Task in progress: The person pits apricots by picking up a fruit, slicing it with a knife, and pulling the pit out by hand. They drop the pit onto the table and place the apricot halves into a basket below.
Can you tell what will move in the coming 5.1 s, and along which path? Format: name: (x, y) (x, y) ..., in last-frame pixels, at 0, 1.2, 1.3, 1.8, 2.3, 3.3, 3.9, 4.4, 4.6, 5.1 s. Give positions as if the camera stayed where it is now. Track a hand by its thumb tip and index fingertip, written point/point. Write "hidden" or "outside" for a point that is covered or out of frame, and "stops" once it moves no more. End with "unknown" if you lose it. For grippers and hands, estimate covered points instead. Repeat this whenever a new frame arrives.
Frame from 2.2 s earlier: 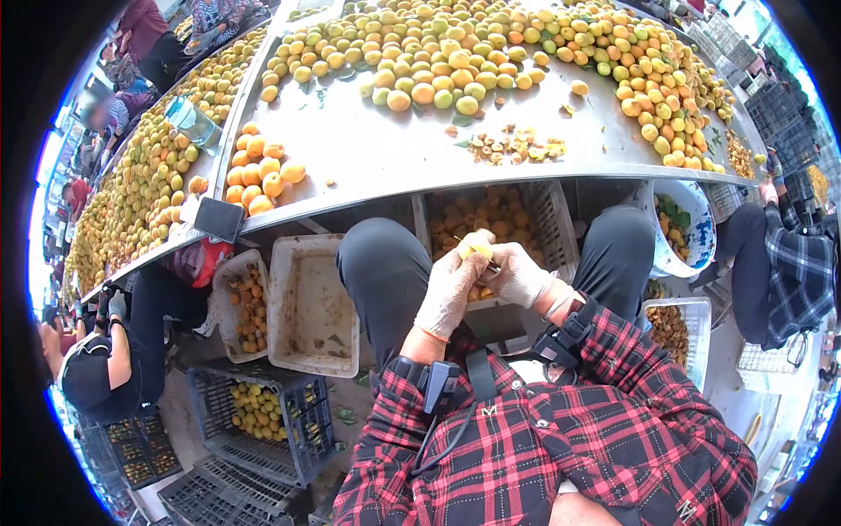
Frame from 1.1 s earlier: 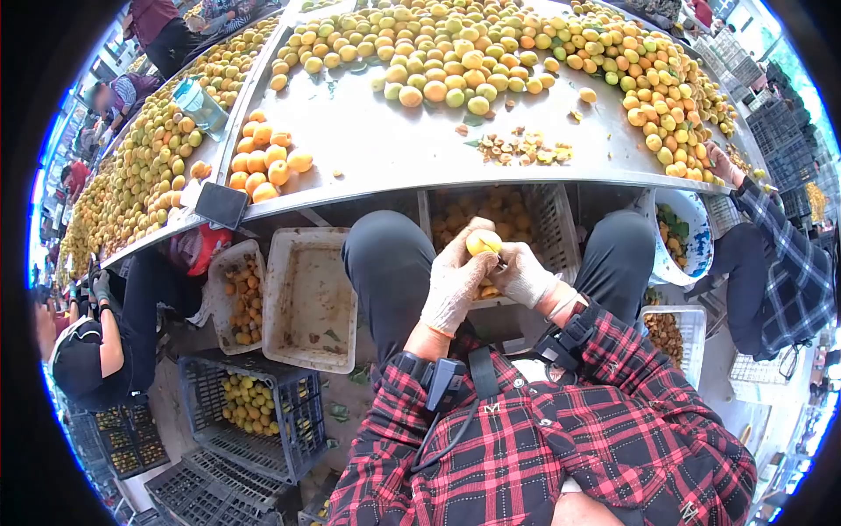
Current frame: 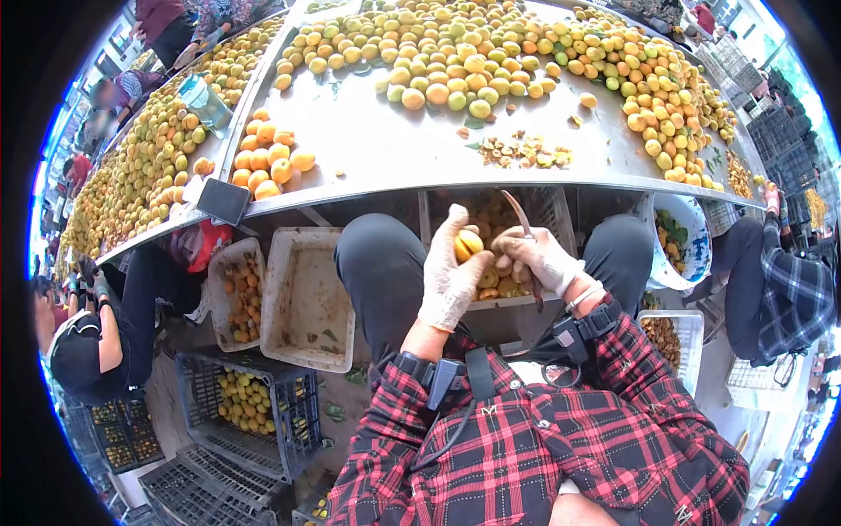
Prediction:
curved pitting knife: (528, 237) (531, 238) (528, 238) (512, 238) (544, 207) (521, 182) (479, 231) (521, 195) (540, 127) (505, 119)
yellow apricot: (468, 246) (509, 249) (505, 252) (492, 247) (472, 248) (485, 282) (462, 241) (466, 246) (481, 242) hidden
left hand: (486, 255)/(466, 214) (515, 268)/(499, 216) (518, 274)/(501, 219) (503, 260)/(494, 219) (468, 232)/(478, 218) (487, 256)/(496, 259) (454, 228)/(470, 216) (461, 231)/(472, 222) (483, 242)/(478, 219) (481, 237)/(484, 230)
right hand: (497, 249)/(495, 256) (510, 244)/(498, 245) (505, 246)/(496, 243) (495, 234)/(485, 249) (519, 192)/(501, 203) (512, 174)/(484, 197) (468, 248)/(465, 230) (497, 198)/(509, 194) (514, 127)/(525, 131) (421, 85)/(422, 83)

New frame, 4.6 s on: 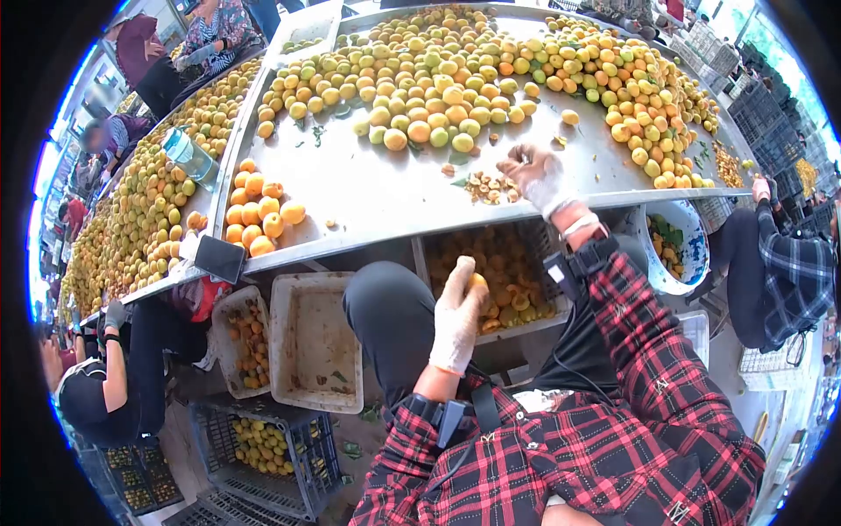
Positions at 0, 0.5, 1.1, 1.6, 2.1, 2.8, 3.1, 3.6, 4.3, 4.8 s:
curved pitting knife: (523, 160) (488, 157) (446, 155) (508, 247) (502, 280) (500, 265) (496, 270) (495, 285) (498, 294) (485, 294)
orange-yellow apricot: (396, 139) (396, 139) (440, 178) (467, 272) (454, 274) (475, 287) (477, 295) (478, 298) (479, 291) (469, 288)
left hand: (477, 286)/(470, 263) (475, 281)/(478, 272) (459, 280)/(454, 264) (473, 289)/(469, 254) (451, 284)/(456, 258) (478, 292)/(476, 261) (481, 295)/(477, 274) (487, 301)/(478, 284) (485, 297)/(478, 270) (476, 291)/(478, 271)
right hand: (498, 164)/(508, 166) (401, 127)/(402, 124) (435, 175)/(435, 170) (491, 261)/(479, 263) (488, 288)/(484, 292) (497, 271)/(476, 265) (493, 273)/(473, 276) (489, 290)/(480, 275) (491, 301)/(491, 314) (481, 314)/(480, 298)

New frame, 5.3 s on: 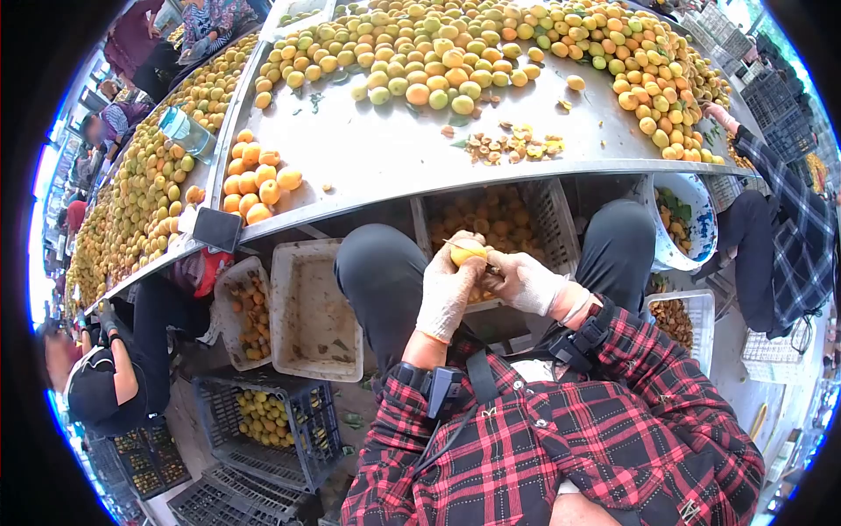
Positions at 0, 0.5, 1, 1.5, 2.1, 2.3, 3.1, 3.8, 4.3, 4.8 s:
curved pitting knife: (488, 263) (485, 260) (485, 259) (479, 265) (503, 234) (500, 234) (496, 241) (505, 167) (489, 192) (487, 191)
orange-yellow apricot: (468, 252) (466, 250) (467, 248) (460, 253) (478, 259) (473, 259) (467, 257) (472, 268) (474, 275) (475, 295)
left hand: (479, 257)/(476, 235) (472, 250)/(481, 236) (475, 253)/(476, 234) (477, 257)/(468, 230) (488, 271)/(471, 225) (483, 271)/(464, 223) (446, 242)/(455, 228) (450, 241)/(475, 235) (463, 255)/(474, 255) (475, 265)/(486, 272)
right hand: (480, 281)/(482, 265) (477, 274)/(481, 262) (478, 271)/(481, 256) (466, 288)/(462, 285) (488, 258)/(484, 253) (477, 258)/(477, 251) (475, 250)/(478, 250) (473, 165)/(465, 176) (455, 199)/(455, 214) (464, 208)/(463, 226)

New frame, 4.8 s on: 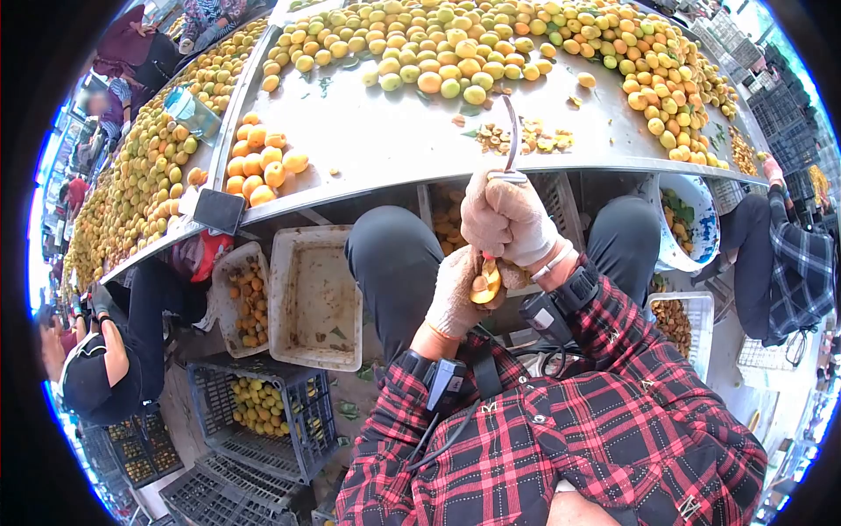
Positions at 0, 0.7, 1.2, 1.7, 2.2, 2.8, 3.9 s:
curved pitting knife: (507, 176) (514, 169) (475, 244) (505, 84) (476, 94) (487, 83) (540, 79)
green-yellow apricot: (474, 95) (474, 95) (474, 95) (474, 95) (479, 81) (473, 101) (512, 91)
left hand: (487, 253)/(497, 260) (466, 239)/(490, 243) (462, 238)/(471, 223) (488, 239)/(477, 214) (490, 240)/(486, 225) (474, 219)/(470, 198) (516, 101)/(507, 82)
right hand: (483, 192)/(481, 210) (505, 161)/(495, 187) (471, 252)/(465, 237) (491, 94)/(496, 86) (474, 100)/(477, 91) (471, 107)/(480, 97) (542, 74)/(517, 72)

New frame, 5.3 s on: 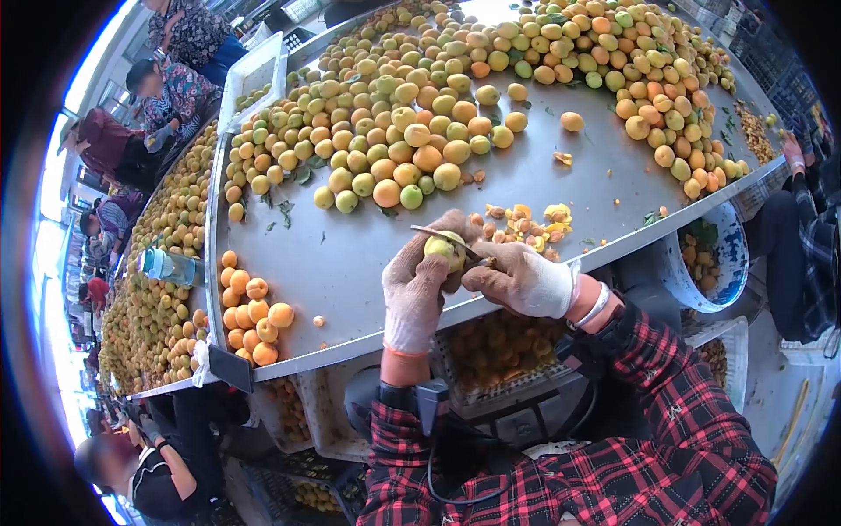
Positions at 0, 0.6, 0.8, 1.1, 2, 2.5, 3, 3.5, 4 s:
curved pitting knife: (473, 255) (471, 259) (472, 256) (470, 261) (469, 259) (500, 227) (496, 227) (483, 244) (496, 232)
green-yellow apricot: (444, 251) (449, 244) (451, 240) (446, 246) (445, 249) (424, 243) (478, 254) (452, 248) (459, 271)
left hand: (440, 250)/(449, 224) (460, 250)/(443, 209) (467, 250)/(458, 217) (450, 247)/(439, 205) (464, 250)/(439, 211) (457, 251)/(417, 200) (493, 259)/(463, 204) (405, 223)/(446, 208) (408, 238)/(453, 215)
right hand: (463, 280)/(466, 279) (459, 280)/(466, 262) (464, 276)/(469, 256) (456, 278)/(460, 262) (457, 275)/(459, 263) (471, 252)/(467, 240) (479, 222)/(479, 251) (457, 250)/(469, 245) (473, 247)/(476, 265)

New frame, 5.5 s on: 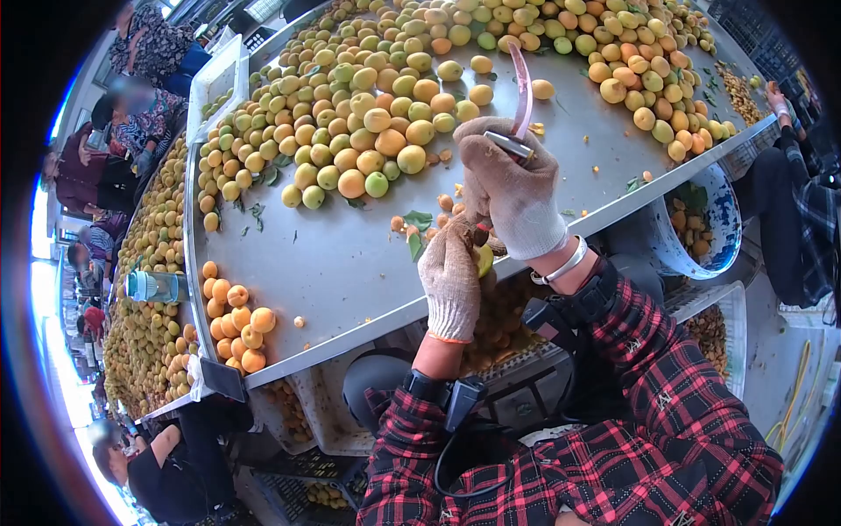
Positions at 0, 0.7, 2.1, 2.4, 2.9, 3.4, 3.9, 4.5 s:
curved pitting knife: (514, 142) (513, 161) (446, 206) (440, 215) (475, 167) (491, 147) (493, 138) (455, 190)
green-yellow apricot: (482, 259) (499, 290) (424, 232) (432, 221) (450, 252) hidden hidden hidden
pale yellow apricot: (411, 159) (411, 159) (411, 159) (411, 159) (411, 159) (413, 157) (423, 184) (420, 212)
left hand: (454, 229)/(471, 226) (526, 291)/(506, 247) (404, 225)/(406, 202) (418, 230)/(419, 207) (445, 246)/(463, 228) (423, 169)/(401, 139) (431, 197)/(414, 172) (445, 224)/(405, 186)
right hand: (468, 142)/(461, 132) (487, 178)/(471, 204) (429, 219)/(436, 212) (437, 224)/(441, 207) (460, 185)/(461, 159) (479, 172)/(490, 167) (489, 148)/(479, 155) (454, 186)/(440, 207)

